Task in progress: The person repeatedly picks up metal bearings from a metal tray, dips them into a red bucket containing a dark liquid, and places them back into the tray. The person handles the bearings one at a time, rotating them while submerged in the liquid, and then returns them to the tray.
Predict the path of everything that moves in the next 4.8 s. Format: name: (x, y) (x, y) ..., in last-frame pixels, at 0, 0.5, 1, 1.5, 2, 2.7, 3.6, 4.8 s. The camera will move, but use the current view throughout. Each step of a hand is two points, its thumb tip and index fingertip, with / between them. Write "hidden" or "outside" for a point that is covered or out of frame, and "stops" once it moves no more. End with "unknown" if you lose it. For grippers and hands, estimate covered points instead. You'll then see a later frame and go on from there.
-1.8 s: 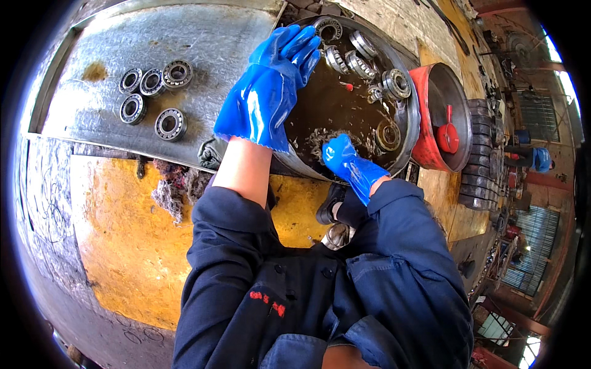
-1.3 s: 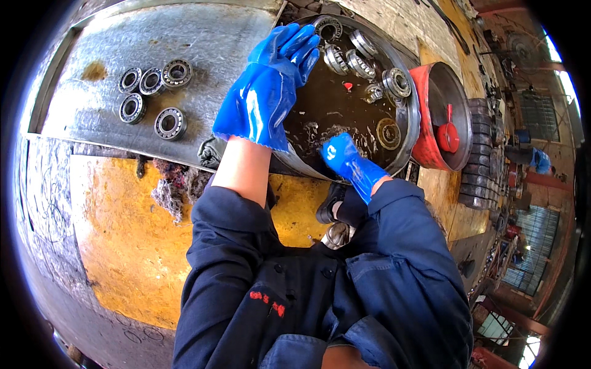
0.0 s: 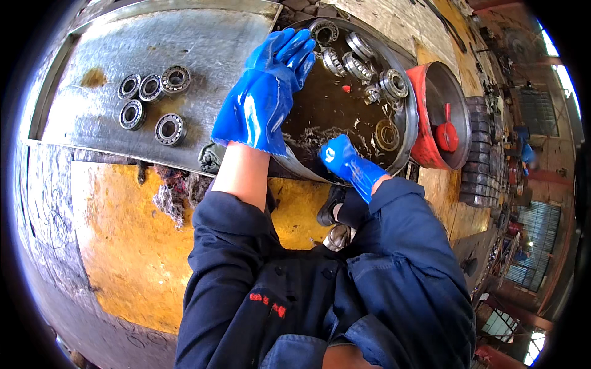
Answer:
large steel double-row roller bearing: hidden hidden (326, 151) hidden hidden hidden (377, 116) (357, 126)
right hand: (329, 164)/(331, 158) (331, 159)/(332, 155) (325, 156)/(331, 150) (325, 156)/(328, 150) (328, 156)/(329, 153) (321, 157)/(321, 157) (393, 123)/(383, 124) (377, 131)/(371, 125)

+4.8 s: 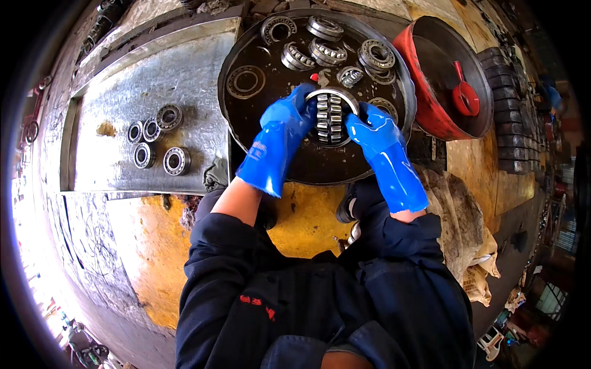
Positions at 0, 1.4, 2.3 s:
left hand: (317, 111)/(313, 87) (319, 125)/(319, 120) (326, 110)/(324, 115)
right hand: (350, 117)/(349, 111) (348, 102)/(349, 92) (349, 110)/(354, 119)

